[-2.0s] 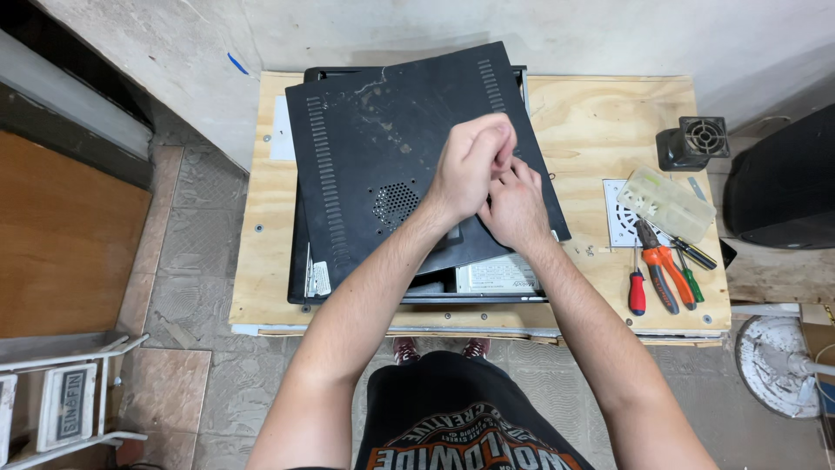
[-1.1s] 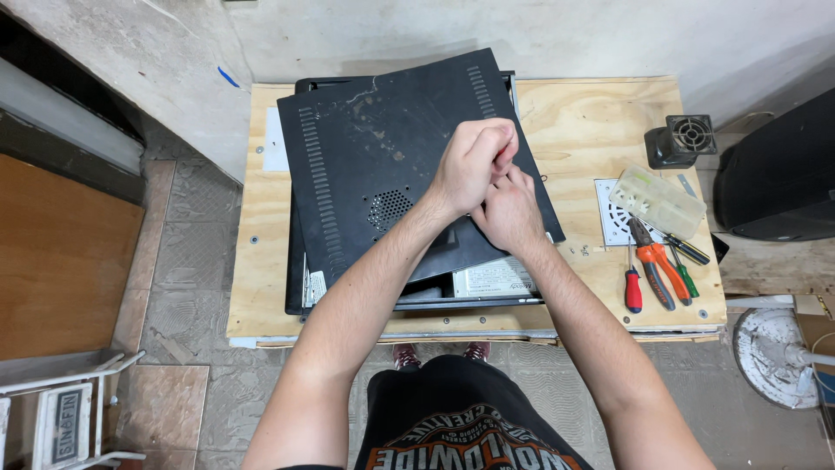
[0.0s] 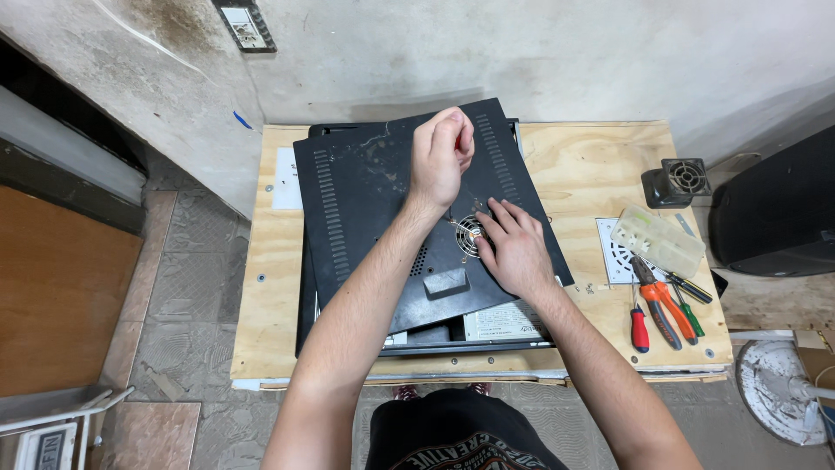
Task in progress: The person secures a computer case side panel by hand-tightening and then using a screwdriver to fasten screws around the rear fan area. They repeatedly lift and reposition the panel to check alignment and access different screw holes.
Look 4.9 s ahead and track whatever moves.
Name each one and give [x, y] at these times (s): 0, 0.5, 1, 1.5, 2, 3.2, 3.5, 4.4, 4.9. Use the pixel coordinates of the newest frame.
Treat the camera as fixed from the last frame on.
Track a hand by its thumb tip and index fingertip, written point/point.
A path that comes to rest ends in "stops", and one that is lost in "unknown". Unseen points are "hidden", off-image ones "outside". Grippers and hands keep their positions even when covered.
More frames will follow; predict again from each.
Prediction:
long red-and-black screwdriver: [455, 167] [457, 169] [466, 165] [475, 161] [479, 177] [460, 176] [456, 188] stops
left hand: [459, 114]/[472, 146] [464, 119]/[477, 152] [489, 130]/[499, 149] [496, 138]/[497, 146] [519, 162]/[505, 160] [470, 132]/[467, 158] [479, 143]/[461, 163] [481, 148]/[466, 162] [461, 138]/[468, 154]

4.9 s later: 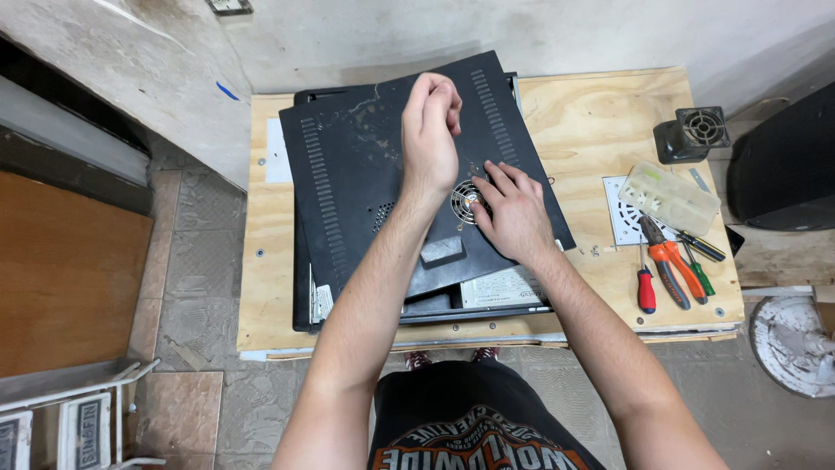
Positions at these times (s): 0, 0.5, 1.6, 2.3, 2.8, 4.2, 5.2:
long red-and-black screwdriver: [446, 145] [446, 143] [458, 143] [501, 129] [507, 126] hidden [500, 77]
left hand: [444, 91]/[452, 108] [457, 103]/[442, 116] [479, 83]/[467, 108] [508, 67]/[514, 94] [507, 75]/[511, 93] [526, 68]/[538, 98] [540, 47]/[519, 85]
right hand: [473, 204]/[475, 180] [473, 205]/[474, 181] [473, 205]/[474, 181] [486, 211]/[511, 171] stops

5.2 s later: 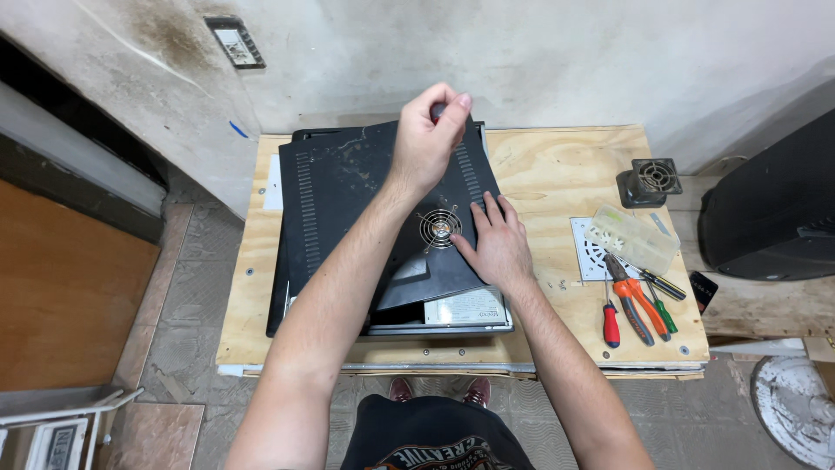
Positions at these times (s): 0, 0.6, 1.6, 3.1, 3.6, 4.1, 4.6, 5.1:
black computer case side panel: [389, 211] [389, 210] [393, 203] [483, 203] [485, 201] [479, 207] [485, 197] [484, 200]
long red-and-black screwdriver: [437, 117] [251, 292] [274, 222] [401, 193] [439, 227] [438, 242] [444, 237] [436, 244]
left hand: [466, 96]/[453, 124] [304, 214]/[287, 211] [292, 210]/[289, 205] [418, 200]/[403, 195] [530, 222]/[513, 218] [524, 234]/[506, 215] [520, 232]/[502, 212] [509, 238]/[491, 215]
right hand: [453, 235]/[474, 203] [452, 236]/[481, 204] [457, 238]/[487, 210] [541, 243]/[569, 219] [568, 231]/[583, 212] [608, 224]/[620, 207] [646, 186]/[683, 173] [647, 183]/[688, 164]

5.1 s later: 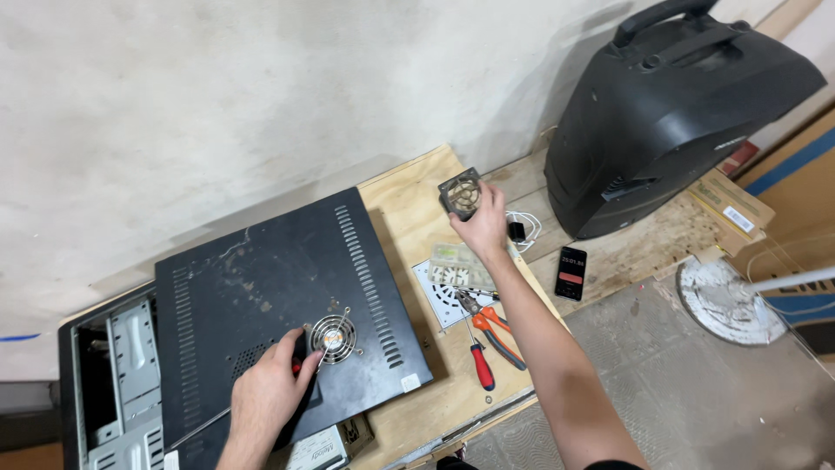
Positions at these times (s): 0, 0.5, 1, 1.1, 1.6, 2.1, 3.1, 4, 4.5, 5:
black computer case side panel: [280, 322] [283, 322] [283, 322] [283, 322] [306, 305] [309, 300] [294, 311] [133, 381] [140, 417] [152, 415]
long red-and-black screwdriver: [228, 411] [192, 443] outside outside outside outside [123, 427] outside outside outside
dusty black cooling fan with heatsink: [463, 196] [323, 321] [230, 412] [194, 431] outside outside hidden hidden hidden hidden
left hand: [318, 355]/[297, 333] [285, 389]/[245, 341] outside/[168, 413] outside/[125, 438] outside outside [202, 363]/[176, 354] outside outside outside
right hand: [453, 214]/[480, 182] [336, 370]/[314, 300] [260, 440]/[248, 331] [333, 320]/[349, 269] [393, 313]/[392, 298] [391, 312]/[404, 307] [366, 325]/[400, 287] [234, 367]/[262, 308] [217, 409]/[244, 352] [223, 413]/[253, 359]

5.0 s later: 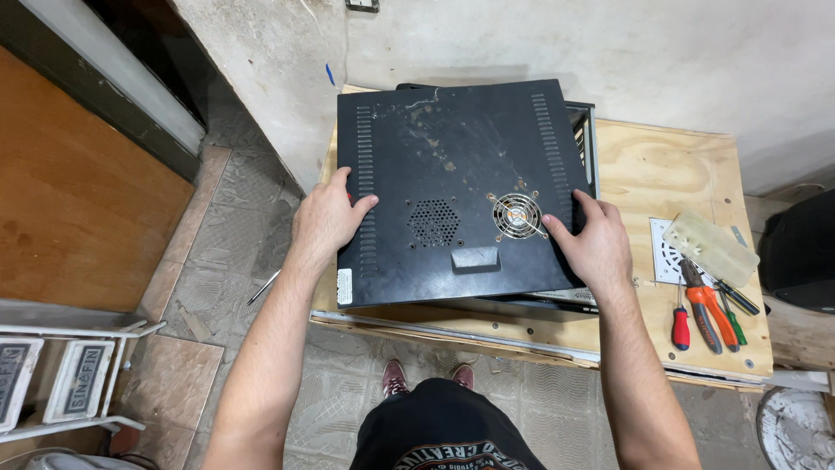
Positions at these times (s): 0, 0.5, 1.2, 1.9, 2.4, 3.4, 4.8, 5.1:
long red-and-black screwdriver: [271, 281] [270, 293] [268, 297] [269, 302] hidden hidden [334, 206] [334, 206]
left hand: [373, 199]/[346, 174] [371, 201]/[345, 176] [368, 197]/[342, 173] [367, 199]/[341, 176] [369, 189]/[344, 166] [366, 182]/[342, 164] [364, 196]/[341, 181] [363, 197]/[340, 181]
right hand: [547, 216]/[577, 193] [547, 214]/[578, 193] [548, 212]/[578, 190] [543, 213]/[573, 190] [557, 203]/[584, 180] [570, 182]/[584, 167] [558, 204]/[570, 188] [559, 202]/[570, 188]

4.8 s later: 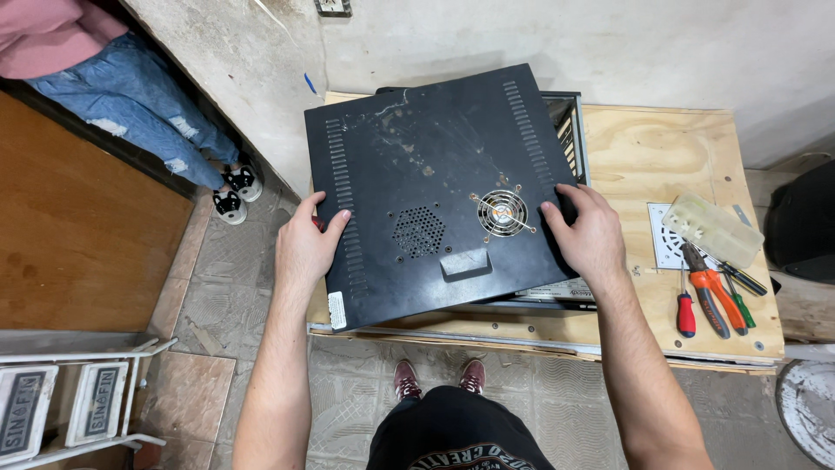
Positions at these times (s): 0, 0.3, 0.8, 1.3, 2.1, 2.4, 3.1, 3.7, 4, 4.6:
black computer case side panel: [438, 192] [439, 193] [439, 196] [439, 194] [442, 191] [441, 194] [434, 172] [438, 173] [441, 183] [441, 187]
long red-and-black screwdriver: [317, 223] [318, 224] [323, 229] [323, 231] [278, 302] [275, 299] [306, 210] [313, 215] [320, 237] [322, 240]
left hand: [346, 212]/[323, 196] [345, 213]/[322, 197] [349, 221]/[326, 201] [347, 221]/[324, 200] [346, 216]/[329, 200] [343, 215]/[327, 198] [328, 193]/[315, 179] [333, 202]/[320, 187] [336, 221]/[323, 202] [339, 222]/[324, 201]
right hand: [546, 203]/[558, 185] [547, 201]/[559, 184] [543, 203]/[558, 182] [543, 205]/[560, 184] [544, 204]/[562, 184] [542, 209]/[559, 190] [548, 175]/[564, 160] [555, 169]/[566, 157] [565, 197]/[571, 183] [565, 204]/[566, 195]

